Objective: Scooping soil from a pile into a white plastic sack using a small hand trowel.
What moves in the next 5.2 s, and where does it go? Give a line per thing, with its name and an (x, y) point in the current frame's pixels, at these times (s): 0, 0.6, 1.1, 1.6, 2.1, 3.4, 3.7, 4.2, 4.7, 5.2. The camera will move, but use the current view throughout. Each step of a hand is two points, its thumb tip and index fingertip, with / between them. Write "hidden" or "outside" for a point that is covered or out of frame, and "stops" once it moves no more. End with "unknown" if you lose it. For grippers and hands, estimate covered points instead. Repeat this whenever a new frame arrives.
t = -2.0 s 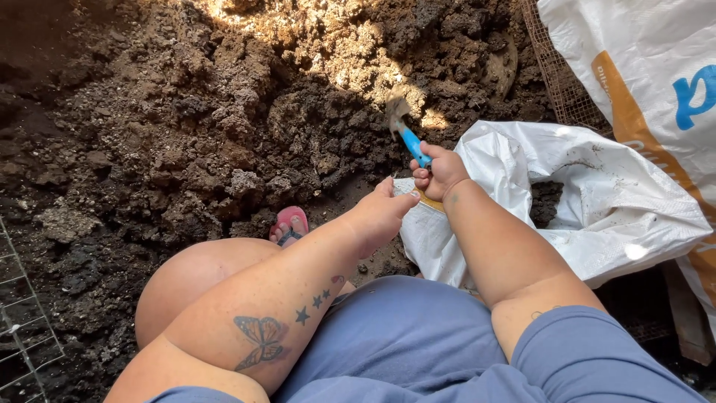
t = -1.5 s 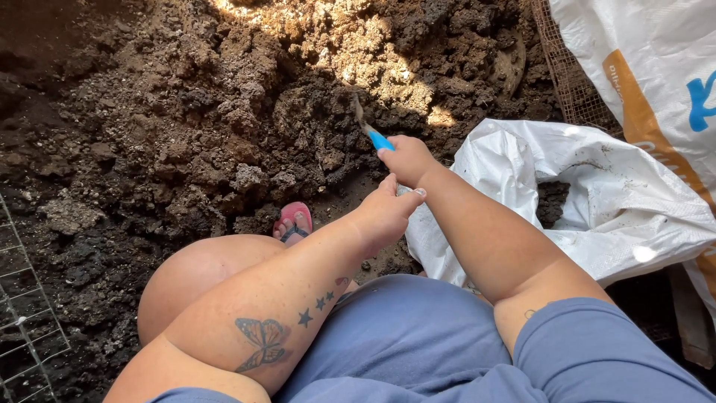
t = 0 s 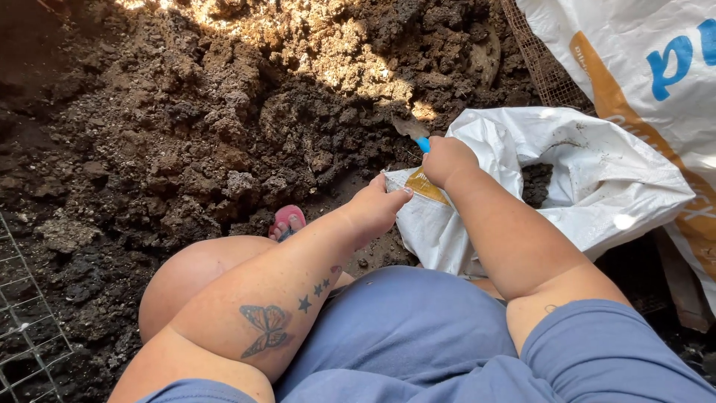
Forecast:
small hand trowel with blue handle: (415, 133) (406, 119) (403, 129) (421, 122) (404, 131) (409, 124) (413, 120) (427, 144) (522, 186) (509, 181)
left hand: (410, 191)/(380, 178) (405, 191)/(379, 179) (405, 188)/(381, 181) (415, 200)/(388, 186) (416, 199)/(389, 184) (407, 203)/(386, 184) (412, 207)/(387, 185) (413, 203)/(386, 182) (410, 211)/(383, 189) (407, 211)/(383, 189)
right hand: (426, 156)/(431, 148) (418, 145)/(420, 154) (400, 160)/(407, 164) (422, 157)/(426, 147) (414, 160)/(418, 154) (418, 158)/(429, 142) (420, 158)/(432, 141) (433, 181)/(445, 162) (509, 227)/(517, 218) (506, 210)/(501, 213)

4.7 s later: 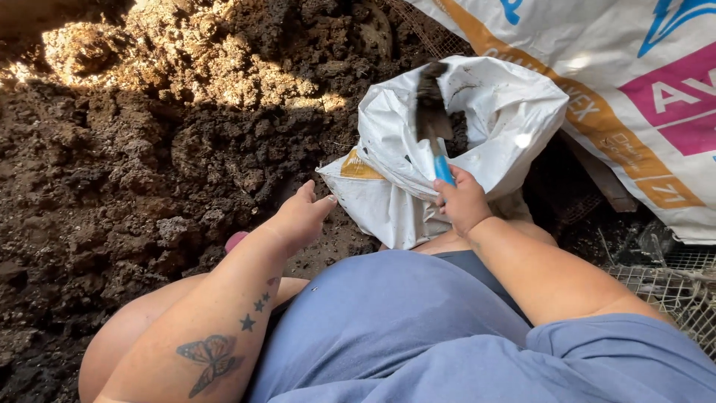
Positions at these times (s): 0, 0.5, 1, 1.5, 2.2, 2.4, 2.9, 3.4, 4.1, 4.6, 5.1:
small hand trowel with blue handle: (436, 140) (424, 139) (345, 127) (307, 76) (306, 110) (310, 122) (329, 83) (304, 90) (291, 129) (305, 120) (312, 131)
left hand: (335, 198)/(309, 187) (334, 198)/(311, 186) (341, 192)/(315, 180) (330, 189)/(309, 181) (333, 187)/(313, 180) (334, 189)/(313, 181) (333, 191)/(312, 184) (332, 189)/(311, 181) (318, 174)/(283, 171) (313, 173)/(283, 175) (321, 176)/(293, 175)
right hand: (437, 181)/(443, 170) (430, 167)/(429, 171) (358, 155)/(364, 166) (336, 97)/(344, 91) (323, 128)/(328, 129) (333, 138)/(339, 133) (345, 105)/(354, 105) (329, 106)/(337, 98) (309, 145)/(318, 149) (326, 133)/(331, 125) (341, 141)/(343, 137)

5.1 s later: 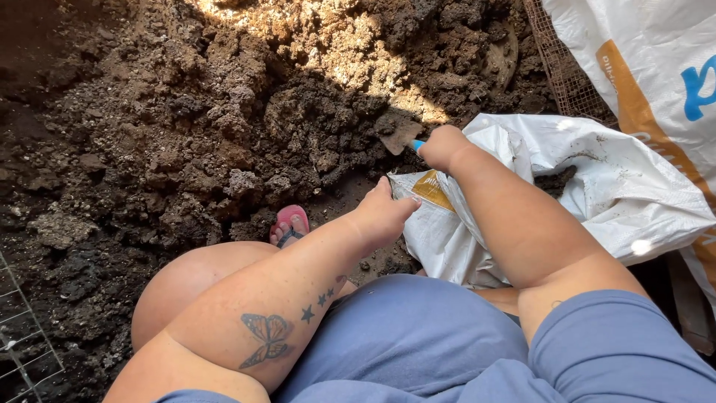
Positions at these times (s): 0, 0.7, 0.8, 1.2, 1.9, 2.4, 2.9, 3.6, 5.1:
small hand trowel with blue handle: (405, 137) (377, 131) (381, 129) (410, 126) (435, 73) (403, 106) (420, 132) (397, 134) (383, 120)
left hand: (417, 200)/(381, 182) (429, 209)/(390, 187) (423, 208)/(385, 185) (425, 207)/(388, 186) (426, 202)/(392, 182) (423, 203)/(390, 185) (425, 218)/(393, 191) (422, 211)/(393, 189) (422, 209)/(392, 190)
right hand: (429, 158)/(431, 154) (396, 147)/(394, 155) (399, 144)/(396, 150) (424, 145)/(426, 145) (444, 102)/(455, 99) (415, 133)/(420, 124) (436, 152)/(443, 146) (417, 155)/(423, 160) (386, 132)/(394, 140)

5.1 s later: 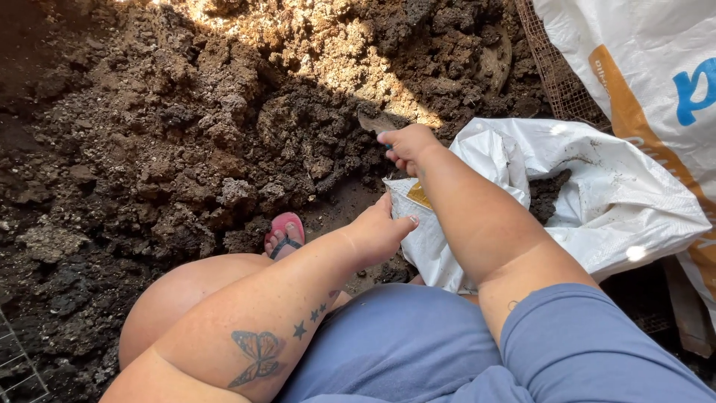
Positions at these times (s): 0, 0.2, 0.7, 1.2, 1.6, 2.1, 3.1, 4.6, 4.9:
small hand trowel with blue handle: (378, 125) (367, 125) (379, 132) (395, 138) (402, 146) (406, 173) (354, 128) (372, 127) (381, 127)
left hand: (418, 217)/(387, 197) (417, 212)/(383, 192) (419, 219)/(383, 193) (401, 203)/(366, 181) (408, 200)/(390, 178) (394, 176)/(387, 163) (379, 153)/(359, 142) (400, 171)/(378, 156) (400, 175)/(379, 161)
right hand: (381, 138)/(390, 145) (364, 145)/(367, 152) (387, 154)/(395, 143) (404, 166)/(415, 152) (413, 174)/(423, 159) (417, 195)/(429, 198) (385, 130)/(393, 137) (387, 146)/(392, 146) (395, 152)/(405, 144)

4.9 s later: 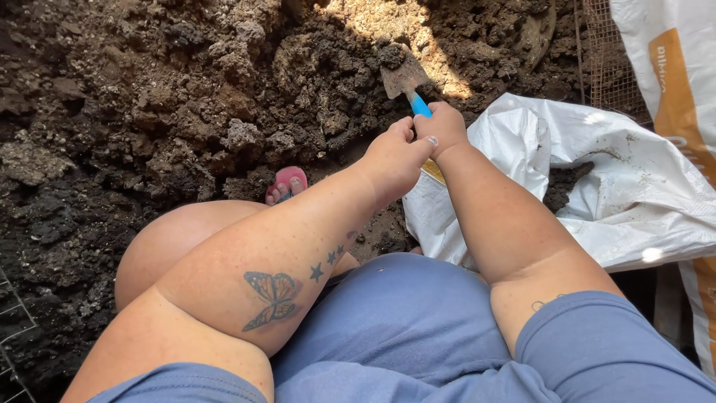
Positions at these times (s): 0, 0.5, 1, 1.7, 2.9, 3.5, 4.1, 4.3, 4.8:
small hand trowel with blue handle: (408, 88) (424, 100) (416, 99) (406, 75) (402, 107) (391, 101) (357, 87) (342, 82) (337, 66)
left hand: (438, 142)/(411, 123) (445, 146)/(414, 127) (439, 143)/(407, 124) (436, 138)/(404, 122) (442, 166)/(411, 145) (399, 136)/(393, 148) (363, 117)/(363, 128) (353, 114)/(352, 121) (341, 120)/(346, 124)
right hand: (419, 118)/(430, 111) (440, 134)/(441, 129) (429, 120)/(432, 118) (414, 104)/(423, 100) (406, 122)/(414, 128) (393, 100)/(392, 111) (396, 128)/(378, 140) (414, 139)/(393, 148) (417, 154)/(400, 162)

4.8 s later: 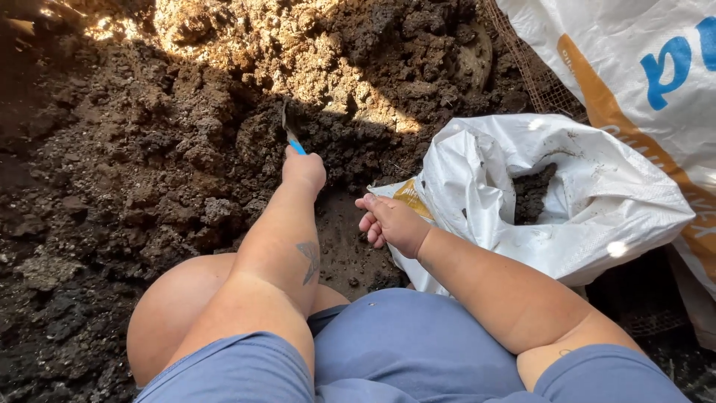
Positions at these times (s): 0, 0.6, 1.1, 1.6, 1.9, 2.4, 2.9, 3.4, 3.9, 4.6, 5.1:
small hand trowel with blue handle: (291, 133) (309, 139) (340, 163) (336, 168) (352, 124) (368, 117) (376, 120) (371, 39) (384, 130) (399, 140) (394, 155)
left hand: (305, 177)/(312, 180) (323, 188)/(327, 195) (353, 171)/(352, 172) (348, 192)/(345, 200) (361, 185)/(349, 196) (355, 178)/(343, 187) (362, 185)/(346, 192) (361, 184)/(345, 185) (364, 186)/(349, 190) (370, 194)/(353, 193) (374, 198)/(355, 193)
right hand: (367, 196)/(357, 205) (367, 198)/(358, 206) (360, 164)/(342, 194) (347, 176)/(349, 190) (358, 166)/(366, 167) (371, 157)/(380, 151) (383, 158)/(388, 161) (372, 87)/(389, 62) (388, 153)/(396, 159) (399, 169)/(409, 174) (400, 166)/(404, 175)

